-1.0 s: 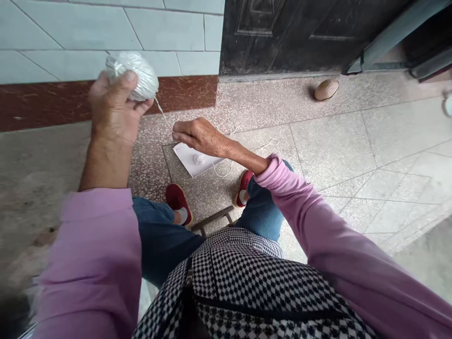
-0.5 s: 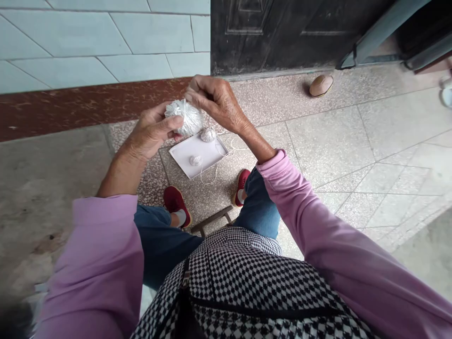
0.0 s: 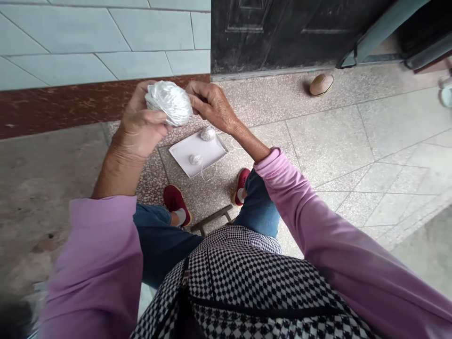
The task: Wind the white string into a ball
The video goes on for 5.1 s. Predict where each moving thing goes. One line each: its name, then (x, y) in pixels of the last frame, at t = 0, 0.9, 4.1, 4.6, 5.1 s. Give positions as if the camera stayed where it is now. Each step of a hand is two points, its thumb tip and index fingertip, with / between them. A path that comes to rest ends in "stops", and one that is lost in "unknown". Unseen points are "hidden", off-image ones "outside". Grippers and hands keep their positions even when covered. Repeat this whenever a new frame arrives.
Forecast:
large ball of white string: (169, 103) (184, 125) (74, 72) (100, 91) (122, 108)
left hand: (161, 109)/(153, 91) (183, 138)/(177, 112) (68, 53)/(76, 55) unknown
right hand: (172, 90)/(190, 108) (172, 93)/(198, 110) (163, 96)/(189, 118) (196, 94)/(204, 99) (163, 117)/(186, 126)

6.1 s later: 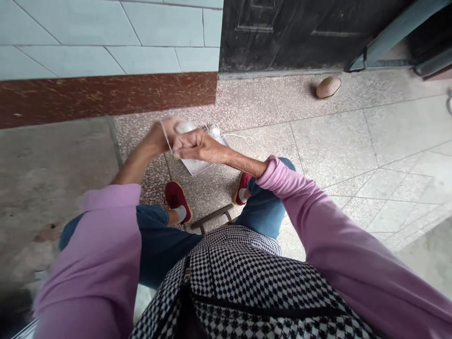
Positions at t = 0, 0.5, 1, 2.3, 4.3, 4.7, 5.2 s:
large ball of white string: (185, 129) (139, 96) (192, 151) hidden (179, 123) (172, 117) (175, 120)
left hand: (182, 131)/(179, 116) (152, 118)/(120, 68) (194, 161)/(198, 140) unknown
right hand: (166, 144)/(184, 145) (176, 115)/(190, 128) (175, 118)/(198, 121) (178, 93)/(190, 111) (196, 66)/(211, 103) (195, 123)/(215, 128) (220, 58)/(233, 89)

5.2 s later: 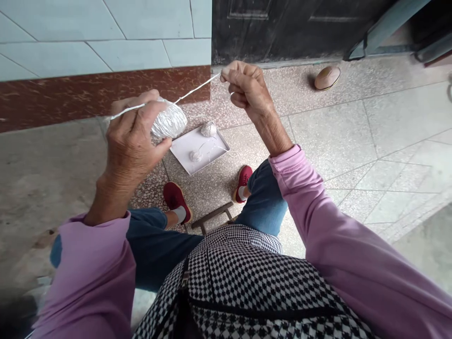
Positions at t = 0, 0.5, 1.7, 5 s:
large ball of white string: (167, 121) (171, 125) (161, 137) (29, 68)
left hand: (163, 140)/(169, 105) (163, 140)/(171, 108) (158, 151)/(178, 106) outside/(40, 58)
right hand: (211, 51)/(227, 85) (184, 98)/(180, 95) (178, 103)/(181, 109) (212, 99)/(236, 102)

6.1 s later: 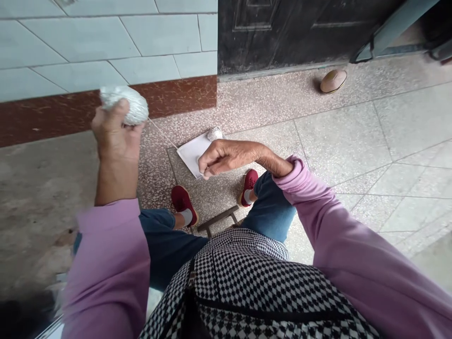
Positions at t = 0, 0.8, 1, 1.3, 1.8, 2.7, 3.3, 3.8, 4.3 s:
large ball of white string: (126, 105) (207, 141) (185, 123) (170, 113) (149, 104) (198, 139) (163, 117) (38, 84) (51, 83)
left hand: (128, 103)/(110, 99) (208, 145)/(200, 132) (187, 133)/(173, 115) (171, 120)/(160, 112) (146, 113)/(138, 108) (197, 144)/(193, 131) (162, 119)/(157, 111) (17, 104)/(35, 90) outside/(51, 86)
right hand: (204, 176)/(211, 178) (203, 103)/(221, 113) (191, 122)/(210, 124) (187, 132)/(194, 137) (171, 110)/(191, 131) (189, 109)/(205, 124) (173, 131)/(198, 142) (208, 110)/(216, 125) (217, 134)/(223, 135)

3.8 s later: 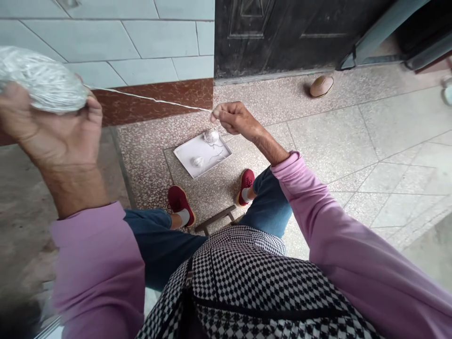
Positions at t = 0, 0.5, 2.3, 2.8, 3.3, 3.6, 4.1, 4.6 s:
large ball of white string: (41, 81) (54, 80) hidden (143, 127) (146, 127) (147, 125) (150, 127) (151, 128)
left hand: (22, 98)/(35, 88) outside/(52, 83) unknown
right hand: (206, 108)/(213, 124) (214, 132)/(220, 134) (176, 125)/(190, 123) (176, 111)/(198, 123) (170, 109)/(196, 116) (173, 114)/(198, 121) (178, 98)/(198, 118) (177, 103)/(200, 125)

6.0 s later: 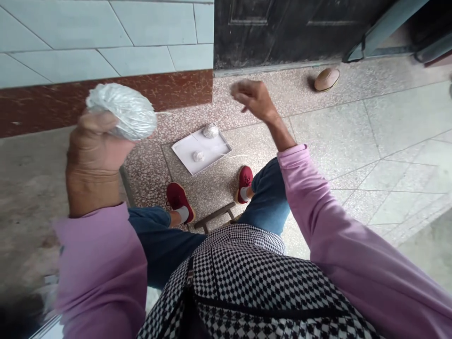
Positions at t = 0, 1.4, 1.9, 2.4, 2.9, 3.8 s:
large ball of white string: (123, 111) (192, 140) (183, 131) (156, 111) (191, 137) (160, 109)
left hand: (121, 115)/(105, 93) (190, 134)/(186, 141) (180, 135)/(179, 120) (168, 111)/(147, 101) (187, 132)/(185, 140) (137, 104)/(157, 103)

